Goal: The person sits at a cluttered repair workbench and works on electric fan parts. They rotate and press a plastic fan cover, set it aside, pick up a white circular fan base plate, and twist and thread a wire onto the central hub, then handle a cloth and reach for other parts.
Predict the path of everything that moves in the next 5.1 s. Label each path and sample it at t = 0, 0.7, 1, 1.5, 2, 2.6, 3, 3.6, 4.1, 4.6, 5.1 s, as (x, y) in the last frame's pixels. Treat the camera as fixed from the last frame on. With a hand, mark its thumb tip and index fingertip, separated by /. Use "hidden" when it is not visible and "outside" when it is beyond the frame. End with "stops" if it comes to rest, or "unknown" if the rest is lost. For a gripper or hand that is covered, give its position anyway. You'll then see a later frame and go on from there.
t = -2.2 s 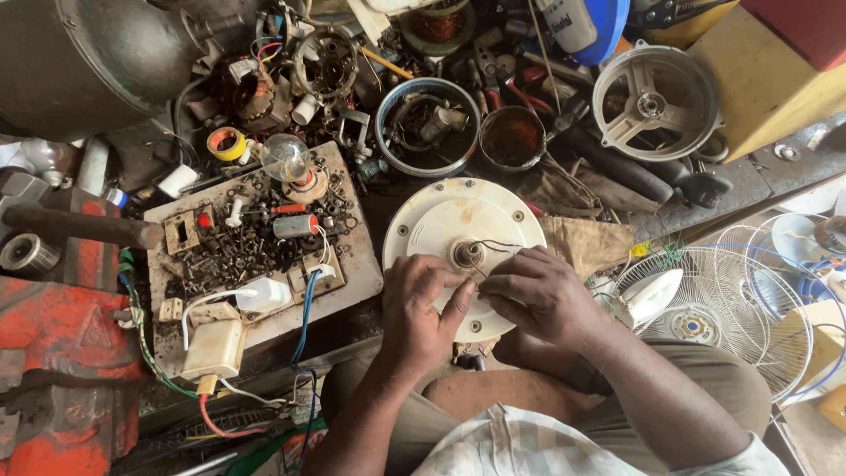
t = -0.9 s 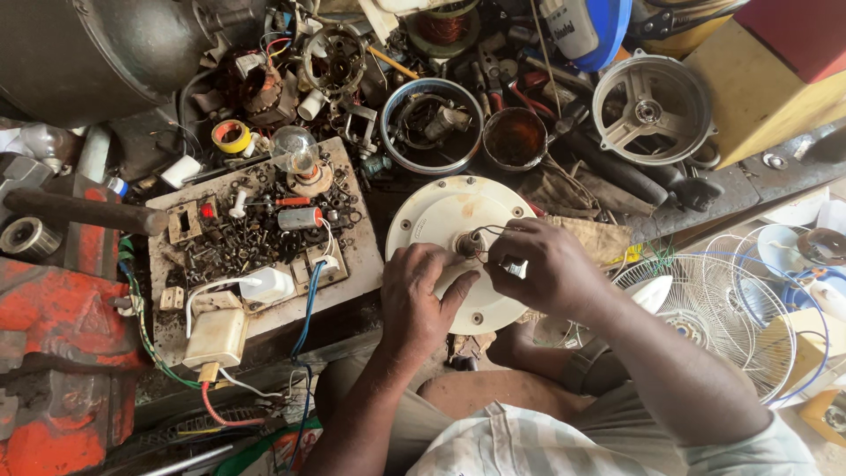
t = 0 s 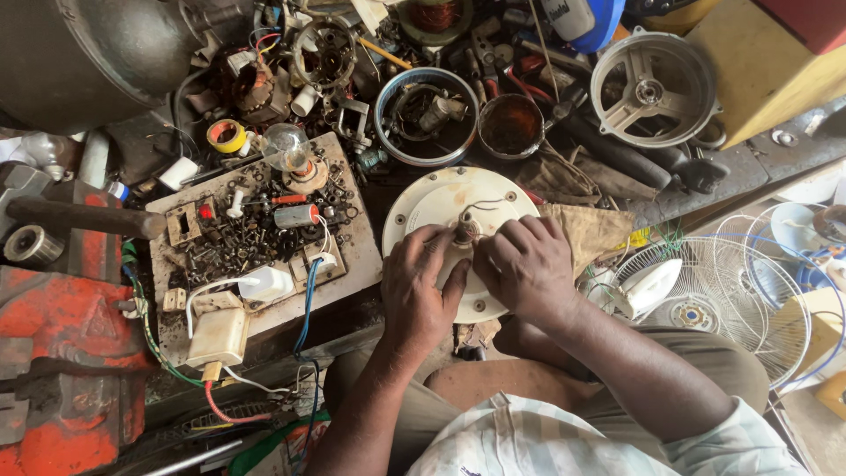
left hand: (465, 266)/(452, 228) (469, 219)/(465, 183) (476, 194)/(469, 195) (481, 203)/(471, 209) (468, 226)/(479, 212) (454, 234)/(461, 216) (454, 235)/(461, 220) (472, 248)/(474, 227) (466, 249)/(477, 228) (465, 238)/(467, 222) (462, 231)/(464, 219)
right hand: (477, 259)/(488, 252) (477, 249)/(486, 245) (476, 244)/(489, 243) (486, 251)/(491, 246) (480, 242)/(494, 242) (485, 268)/(480, 253) (471, 261)/(476, 248) (468, 256)/(484, 250) (460, 259)/(477, 252) (480, 262)/(475, 246) (468, 258)/(470, 244)

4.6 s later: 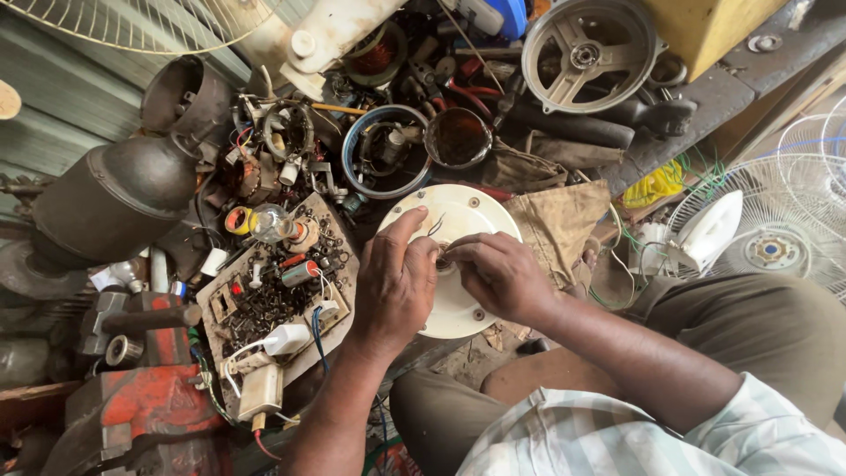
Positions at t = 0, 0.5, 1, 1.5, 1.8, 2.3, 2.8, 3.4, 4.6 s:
white round fan motor cover: (448, 260) (448, 260) (448, 260) (448, 260) (448, 260) (457, 252) (338, 163) (612, 340) (580, 281)
left hand: (434, 256)/(430, 241) (430, 250)/(427, 240) (425, 248)/(421, 232) (426, 254)/(422, 237) (384, 292)/(348, 273) (425, 306)/(419, 295) (311, 276)/(282, 246) (509, 351)/(508, 337) (532, 299)/(529, 286)
right hand: (464, 271)/(451, 259) (455, 269)/(452, 256) (448, 262)/(450, 250) (447, 262)/(447, 242) (503, 228)/(509, 194) (499, 219)/(507, 188) (437, 127)/(447, 42) (685, 326)/(679, 290) (660, 329)/(654, 305)

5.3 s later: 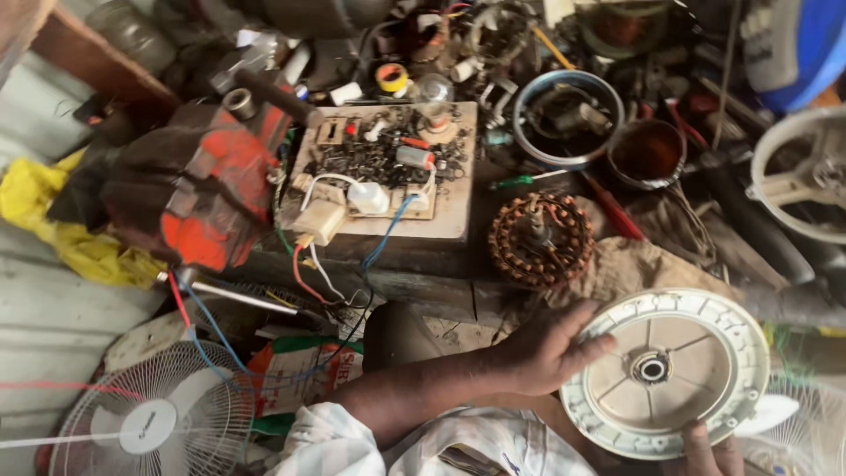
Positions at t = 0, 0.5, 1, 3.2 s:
white round fan motor cover: (664, 373) (665, 380) (639, 386) (636, 369)
copper-wound fan stator: (541, 239) (541, 239) (547, 242) (372, 80)
left hand: (610, 347)/(611, 319) (528, 231)/(512, 193) (547, 222)/(538, 210) (370, 22)/(354, 30)
right hand: (698, 419)/(715, 382) (688, 417)/(699, 391) (654, 415)/(676, 387) (678, 360)/(689, 342)

